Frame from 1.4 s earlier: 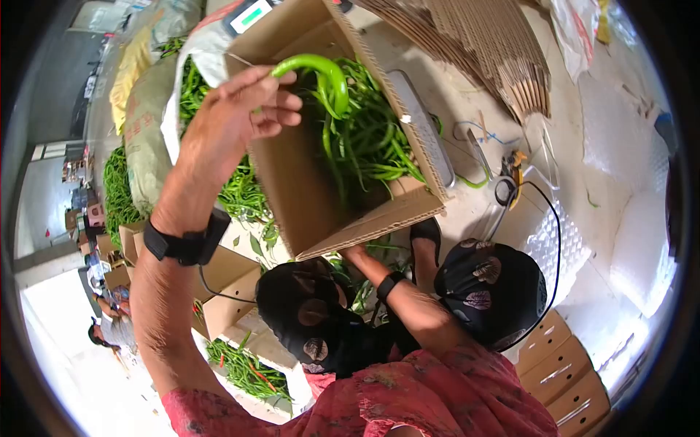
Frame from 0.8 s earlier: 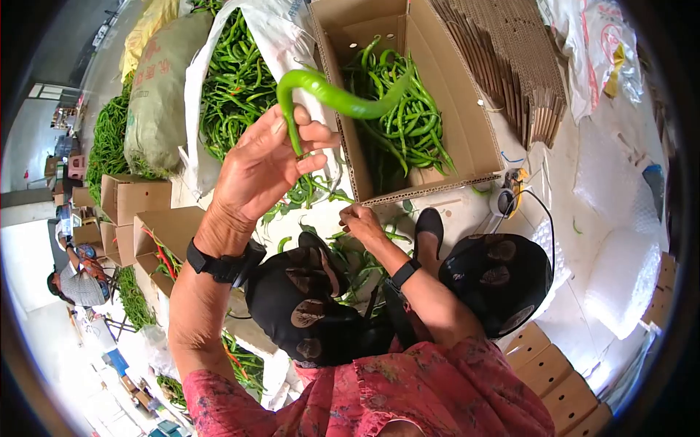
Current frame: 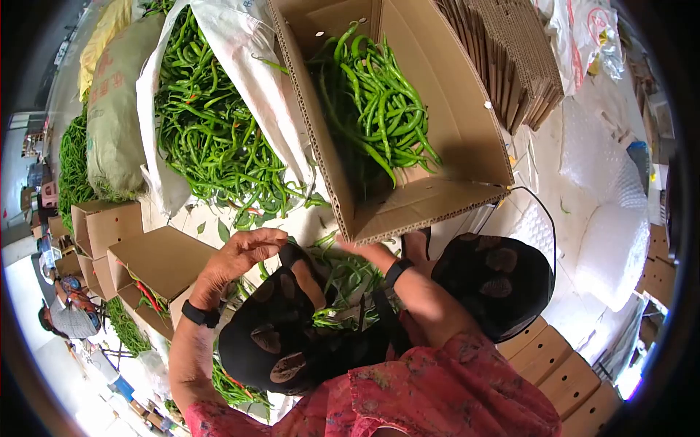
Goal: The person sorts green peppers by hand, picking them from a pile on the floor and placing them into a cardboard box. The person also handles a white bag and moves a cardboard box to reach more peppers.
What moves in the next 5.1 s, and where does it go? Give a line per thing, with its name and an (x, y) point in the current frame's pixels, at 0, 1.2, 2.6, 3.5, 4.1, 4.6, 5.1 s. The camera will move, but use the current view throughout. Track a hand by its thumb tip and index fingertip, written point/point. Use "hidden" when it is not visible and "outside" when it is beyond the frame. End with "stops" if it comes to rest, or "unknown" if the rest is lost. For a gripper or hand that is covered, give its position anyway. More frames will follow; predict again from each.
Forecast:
open cardboard box: (388, 118) (390, 142) (375, 104) (382, 88) stops
bunch of green peppers: hidden hidden hidden (205, 158) (210, 190) (118, 238) (106, 365)
long curled green pepper: hidden hidden hidden hidden hidden (170, 245) (199, 376)
left hand: (277, 251)/(284, 238) (386, 120)/(408, 105) (207, 199)/(194, 199) (214, 158)/(207, 159) (221, 209)/(215, 191) (112, 245)/(120, 223) (119, 372)/(121, 357)
right hand: (336, 235)/(336, 222) (348, 258)/(345, 253) (393, 140)/(388, 121) (301, 291)/(302, 281) (296, 294)/(295, 283) (291, 314)/(286, 301) (204, 359)/(203, 336)

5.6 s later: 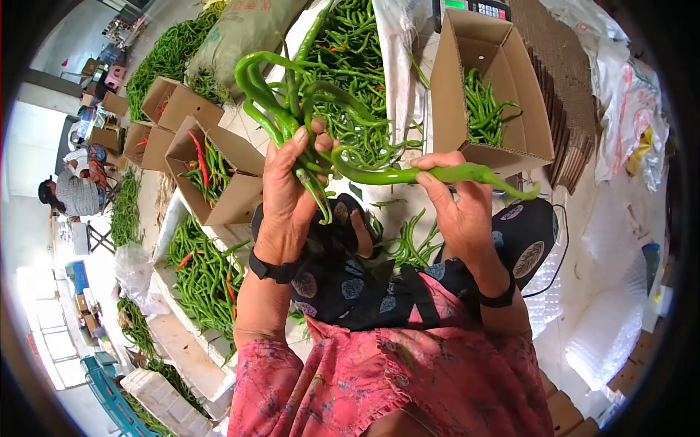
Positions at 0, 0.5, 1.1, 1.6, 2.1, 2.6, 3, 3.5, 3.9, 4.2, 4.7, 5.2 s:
bunch of green peppers: (290, 118) (289, 121) (320, 125) (318, 137) (325, 134) (334, 134) (335, 139) (336, 130) (336, 131) (332, 132) (321, 142) (331, 147)
long curled green pepper: (427, 175) (496, 146) hidden hidden hidden hidden hidden hidden hidden hidden hidden hidden
pair of green peppers: hidden (342, 97) (372, 113) (416, 124) (458, 111) (499, 85) (505, 57) hidden hidden hidden hidden hidden
left hand: (298, 131)/(306, 113) (279, 132)/(298, 125) (307, 140)/(341, 126) (329, 140)/(336, 136) (321, 135)/(336, 134) (322, 135)/(339, 133) (327, 138)/(341, 134) (352, 145)/(348, 134) (338, 145)/(350, 138) (333, 135)/(346, 128) (316, 135)/(338, 129) (324, 136)/(349, 128)
right hand: (422, 177)/(428, 165) (505, 137)/(499, 138) (372, 126)/(370, 124) (410, 121)/(401, 129) (461, 109)/(447, 109) (504, 83)/(495, 76) (514, 61)/(519, 60) (363, 153)/(364, 138) (345, 120)/(338, 116) (346, 129)/(344, 127) (446, 99)/(421, 89) (426, 135)/(413, 133)

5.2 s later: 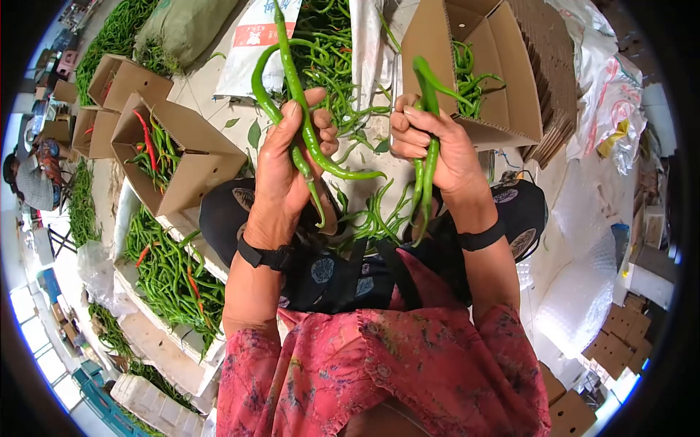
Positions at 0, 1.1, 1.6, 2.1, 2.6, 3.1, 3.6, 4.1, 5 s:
white printed sack: (306, 46) (306, 46) (306, 46) (306, 46) (306, 46) (306, 46) (280, 16) (293, 13) outside
bunch of green peppers: (297, 120) (272, 131) (340, 154) (456, 133) (535, 34) hidden hidden hidden hidden
left hand: (289, 106)/(320, 95) (251, 124)/(292, 70) (319, 134)/(335, 80) (384, 182)/(401, 123) (263, 128)/(263, 99) (309, 91)/(309, 87) (260, 59)/(255, 61) (273, 26)/(278, 24) (322, 97)/(319, 93)
right hand: (422, 108)/(404, 104) (480, 185)/(468, 168) (363, 194)/(358, 177) (432, 167)/(424, 132) (528, 48)/(530, 45) (382, 182)/(378, 158) (339, 144)/(343, 138) (345, 154)/(346, 150) (346, 150)/(348, 145)

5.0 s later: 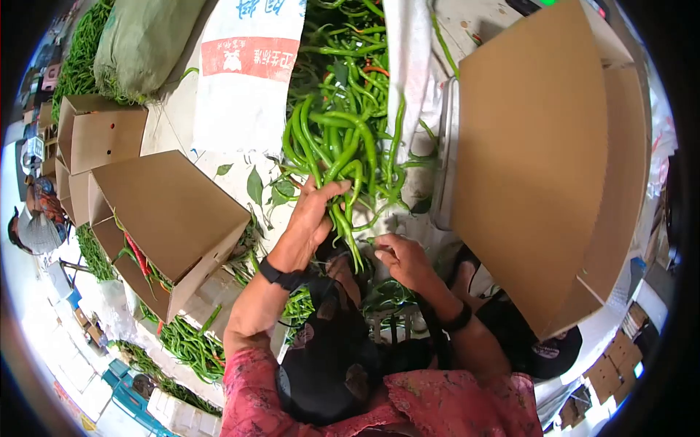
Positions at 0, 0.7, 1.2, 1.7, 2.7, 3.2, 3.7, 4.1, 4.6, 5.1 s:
bunch of green peppers: (334, 158) (198, 290) hidden outside outside outside (287, 423) (276, 424) outside outside
small bunch of green peppers: hidden hidden hidden hidden hidden outside (524, 394) (599, 402) (454, 432) outside
left hand: (345, 181)/(338, 163) (225, 351)/(216, 256) unknown
right hand: (380, 252)/(382, 241) (409, 304)/(408, 278) outside/(453, 386) outside outside outside/(447, 436) (558, 397)/(561, 376) unknown

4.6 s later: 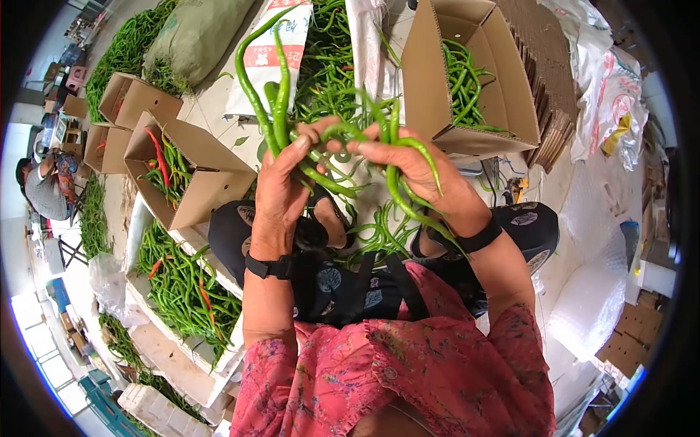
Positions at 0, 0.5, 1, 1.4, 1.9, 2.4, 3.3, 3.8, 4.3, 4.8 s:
bunch of green peppers: (284, 131) (268, 131) (295, 123) (320, 110) (368, 129) (413, 159) (395, 147) (429, 145) (402, 137) (378, 168)
small bunch of green peppers: (396, 153) (469, 102) (496, 55) hidden hidden hidden hidden hidden hidden hidden
left hand: (303, 137)/(315, 133) (284, 135)/(297, 126) (316, 138)/(328, 123) (345, 150)/(339, 133) (338, 156)/(353, 144) (220, 145)/(231, 132) (225, 151)/(252, 115) (278, 146)/(276, 130) (389, 166)/(387, 134) (360, 180)/(355, 160)
right hand: (367, 143)/(359, 147) (462, 92)/(434, 78) (480, 56)/(483, 50) (369, 146)/(380, 107) (362, 99)/(344, 97) (404, 133)/(400, 134) (398, 147)/(376, 126) (426, 157)/(393, 114) (386, 177)/(377, 136) (402, 162)/(403, 114)

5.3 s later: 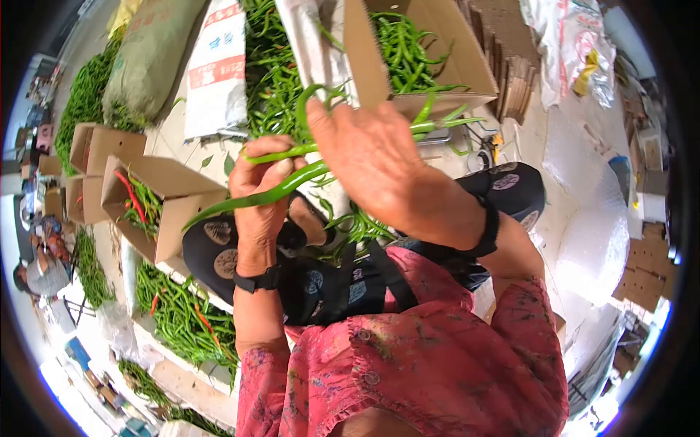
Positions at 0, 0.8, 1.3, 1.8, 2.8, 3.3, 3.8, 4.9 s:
bunch of green peppers: (317, 153) outside hidden hidden hidden hidden hidden hidden
bunch of curly green peppers: hidden hidden hidden (277, 117) (276, 120) (282, 127) (286, 137) (235, 149)
left hand: (286, 163)/(282, 146) (220, 158)/(224, 142) (237, 153)/(243, 144) (271, 133)/(271, 127) (276, 119)/(275, 115) (284, 129)/(285, 124) (286, 133)/(287, 130) (226, 154)/(229, 142)
right hand: (339, 149)/(326, 104) outside (321, 144)/(321, 119) (326, 137)/(328, 123) (316, 160)/(319, 152) (317, 139)/(321, 133) (290, 135)/(291, 136) (179, 105)/(182, 109)

